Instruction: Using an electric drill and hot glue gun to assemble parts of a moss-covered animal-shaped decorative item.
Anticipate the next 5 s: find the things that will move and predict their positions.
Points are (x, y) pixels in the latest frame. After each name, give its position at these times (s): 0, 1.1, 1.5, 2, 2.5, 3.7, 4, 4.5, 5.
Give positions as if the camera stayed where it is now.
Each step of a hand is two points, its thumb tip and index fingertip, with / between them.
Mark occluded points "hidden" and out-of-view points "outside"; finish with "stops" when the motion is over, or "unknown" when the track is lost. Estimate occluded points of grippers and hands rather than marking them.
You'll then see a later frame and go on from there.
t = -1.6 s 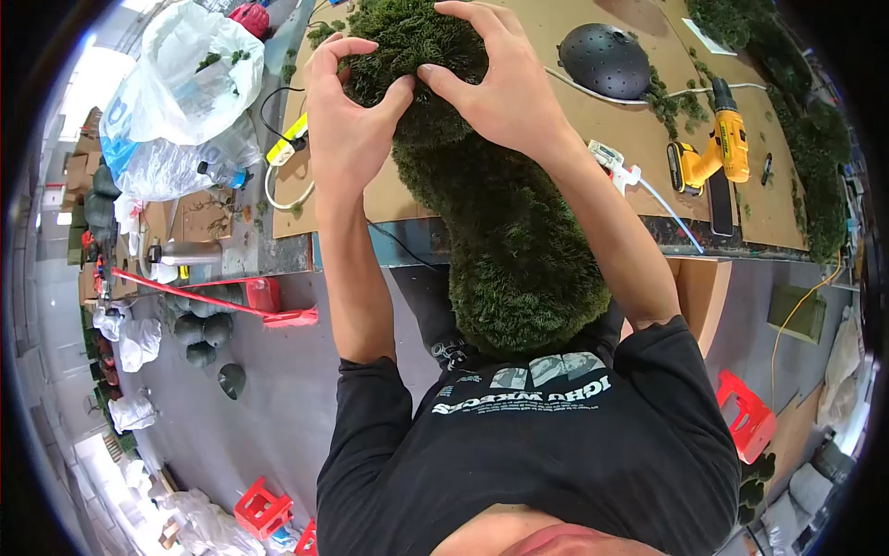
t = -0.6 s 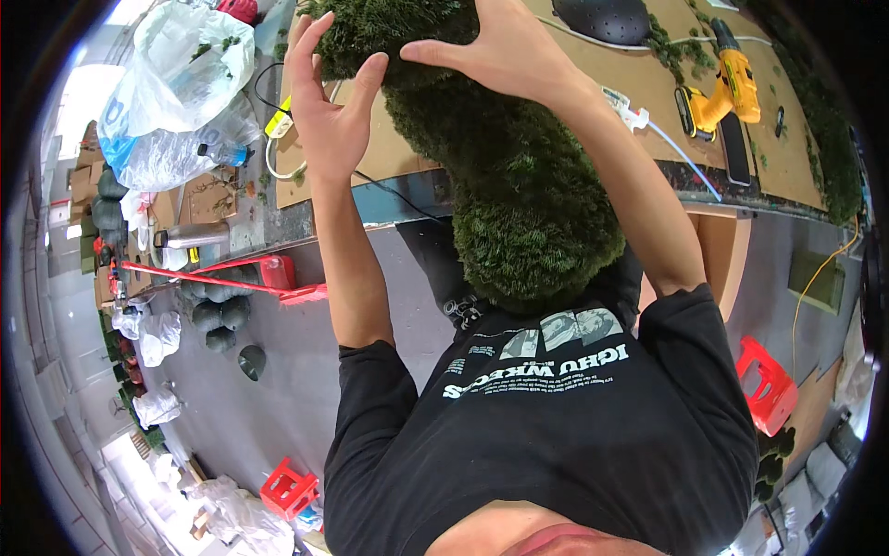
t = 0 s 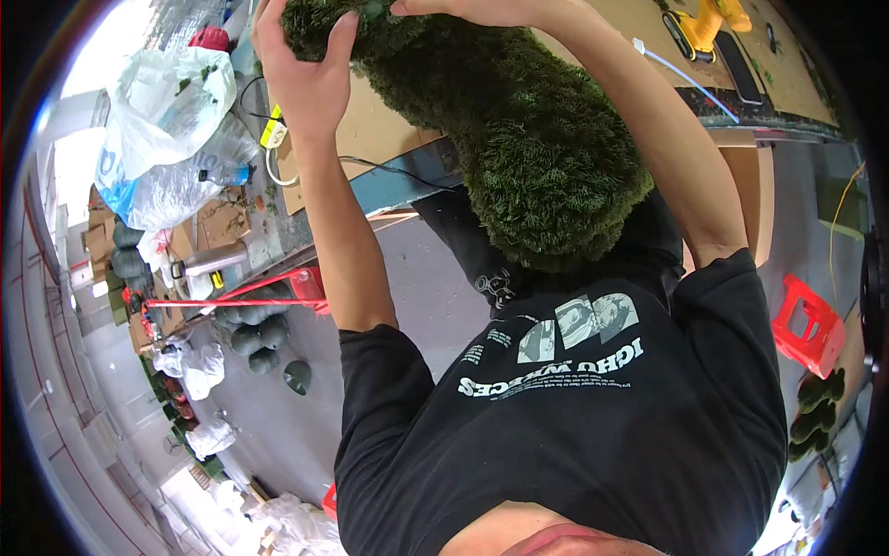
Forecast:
moss-covered animal figure: (479, 97) (492, 93) (487, 89) (482, 78) (456, 89) (460, 93) (460, 94) (466, 95) (462, 76)
left hand: (348, 13)/outside (353, 19)/(357, 5) (357, 13)/outside (354, 16)/(359, 1) (356, 10)/outside (353, 17)/(326, 2) (347, 15)/outside (389, 23)/outside (407, 27)/outside
right hand: (401, 0)/outside outside outside outside (414, 1)/outside outside outside outside (660, 14)/(645, 0)

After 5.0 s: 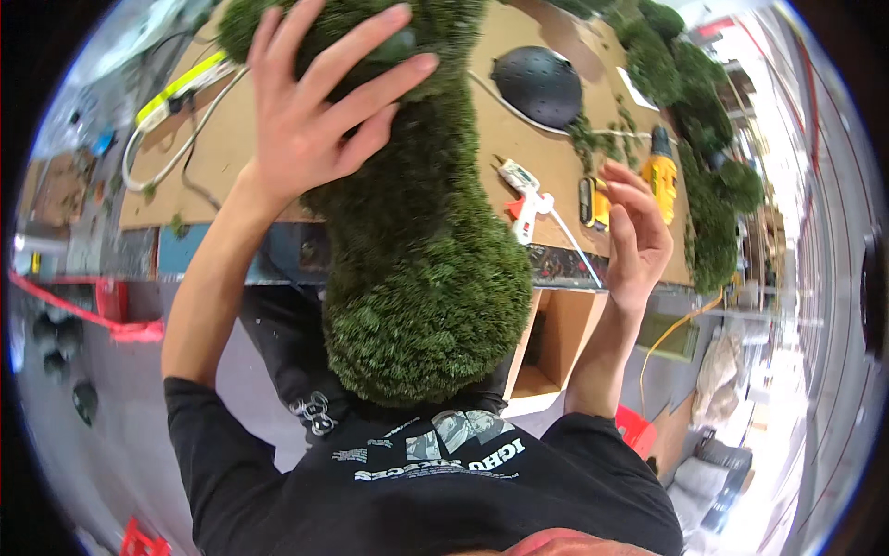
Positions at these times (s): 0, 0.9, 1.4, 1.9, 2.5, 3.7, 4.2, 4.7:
moss-covered animal figure: (403, 188) (398, 157) (385, 171) (390, 172) (383, 172) (372, 176) (371, 177) (361, 179)
yellow cordless drill: (656, 183) (659, 196) (727, 329) (696, 295) (698, 284) (699, 261) (699, 253) (702, 243)
left hand: (385, 91)/(423, 61) (390, 100)/(429, 78) (397, 89)/(439, 75) (396, 96)/(413, 87) (410, 91)/(421, 83) (415, 90)/(428, 79) (415, 96)/(441, 77) (398, 94)/(417, 75)
right hand: (615, 206)/(611, 189) (639, 184)/(642, 175) (738, 298)/(743, 283) (749, 303)/(756, 287) (740, 275)/(748, 258) (672, 171)/(686, 147) (639, 149)/(653, 120) (759, 291)/(782, 261)

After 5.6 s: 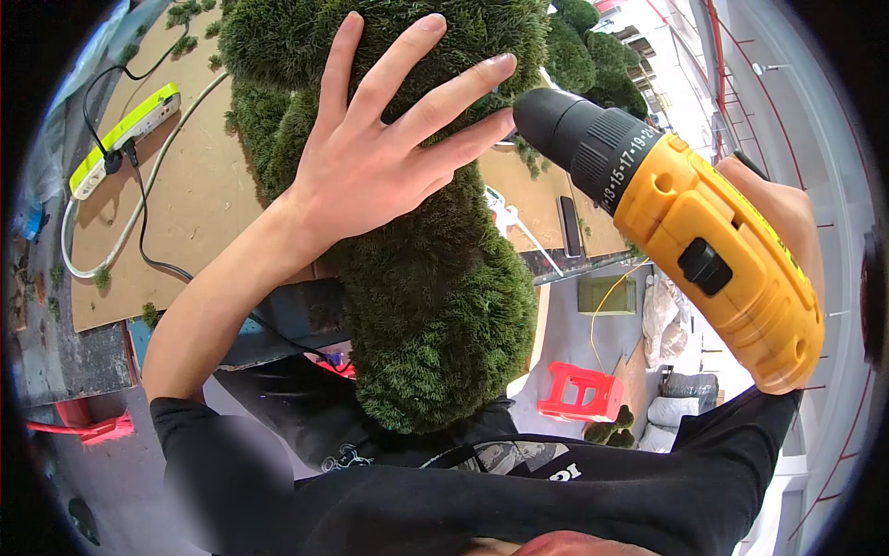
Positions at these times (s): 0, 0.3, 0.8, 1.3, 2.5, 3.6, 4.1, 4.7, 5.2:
moss-covered animal figure: (410, 234) (410, 233) (407, 229) (404, 229) (411, 225) (455, 178) (449, 197) (435, 214) (423, 216)
yellow cordless drill: (688, 222) (680, 228) (680, 229) (683, 216) (730, 260) (600, 172) (541, 185) stops
white hot glue gun: (499, 210) (499, 210) (499, 210) (499, 210) (499, 210) (499, 210) (497, 206) (613, 205) (589, 170)
left hand: (440, 142)/(484, 127) (443, 142)/(485, 125) (445, 139)/(486, 125) (437, 140)/(489, 123) (432, 135)/(499, 118) (390, 143)/(429, 104) (408, 130)/(449, 104) (421, 125)/(475, 113) (420, 132)/(483, 115)
right hand: (704, 254)/(728, 227) (669, 237)/(701, 205) (674, 234)/(705, 203) (677, 240)/(703, 209) (698, 260)/(708, 228) (550, 180)/(555, 168) (483, 233)/(494, 248) (587, 242)/(574, 205) (550, 227)/(556, 174)

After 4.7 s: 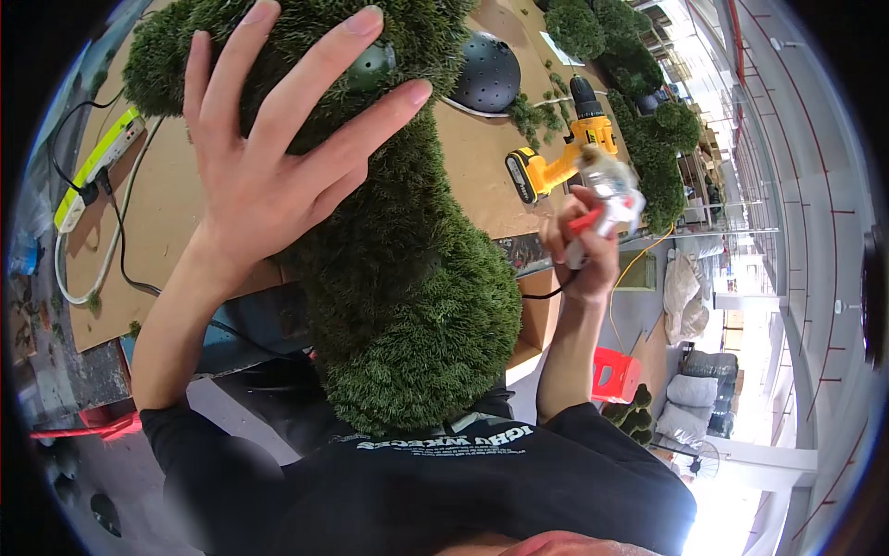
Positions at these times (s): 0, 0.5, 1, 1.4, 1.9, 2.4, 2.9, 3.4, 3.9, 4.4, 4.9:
moss-covered animal figure: (368, 222) (357, 225) (351, 231) (350, 233) (350, 232) (349, 231) (349, 232) (348, 232) (350, 231) (388, 207) (381, 193)
white hot glue gun: (608, 195) (545, 160) (530, 144) (527, 139) (520, 138) (536, 138) (538, 137) (533, 147) (552, 161) (574, 190) (492, 195)
left hand: (347, 118)/(404, 94) (349, 125)/(414, 95) (372, 123)/(396, 104) (371, 123)/(394, 105) unknown
right hand: (585, 234)/(571, 189) (519, 227)/(530, 157) (515, 213)/(532, 148) (513, 210)/(523, 157) (517, 200)/(526, 155) (517, 213)/(527, 156) (512, 211)/(528, 147) (517, 226)/(525, 176) (531, 244)/(538, 217) (549, 208)/(549, 209) (499, 192)/(507, 214)

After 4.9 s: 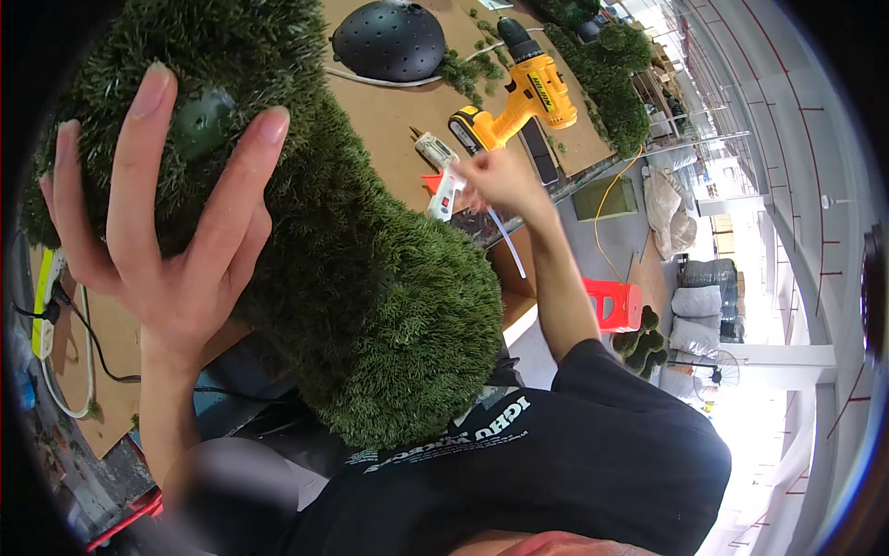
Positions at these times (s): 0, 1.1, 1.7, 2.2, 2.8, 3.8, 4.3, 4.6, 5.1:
moss-covered animal figure: (299, 229) (293, 255) (283, 264) (284, 263) (287, 268) (285, 266) (291, 262) (295, 262) (298, 262)
small green moss sprig: hidden (442, 79) (409, 90) (359, 101) (347, 101) (284, 95) (271, 99) stops
left hand: (244, 166)/(273, 118) (240, 147)/(292, 107) (249, 159)/(305, 107) (260, 158)/(303, 104) (265, 164)/(300, 109) (267, 165)/(294, 126) (271, 161)/(286, 126) (277, 154)/(282, 121) (270, 149)/(286, 124)
right hand: (451, 161)/(465, 180) (445, 87)/(442, 85) (397, 129)/(390, 55) (357, 141)/(357, 69) (336, 146)/(345, 63) (284, 121)/(306, 92) (274, 103)/(303, 90) (267, 105)/(295, 95) (262, 97)/(298, 83)

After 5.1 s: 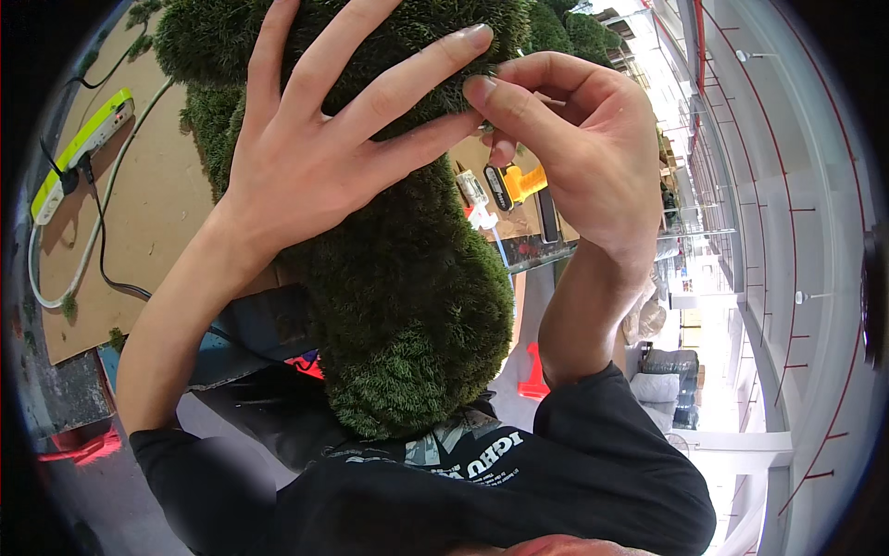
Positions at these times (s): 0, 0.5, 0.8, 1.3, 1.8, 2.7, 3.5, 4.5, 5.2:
moss-covered animal figure: (386, 222) (383, 225) (384, 222) (376, 220) (440, 207) (436, 251) (439, 239) (425, 208) (472, 216)
left hand: (398, 125)/(429, 111) (401, 126)/(434, 112) (407, 126)/(443, 110) (408, 122)/(447, 98) (371, 140)/(403, 97) (361, 60)/(376, 21) (363, 58)/(368, 31) (408, 22)/outside (419, 72)/outside
right hand: (474, 85)/(475, 89) (472, 92)/(495, 66) (464, 75)/outside (450, 57)/outside (484, 85)/outside (449, 64)/outside (438, 57)/outside (443, 247)/(442, 180) (491, 232)/(467, 219)

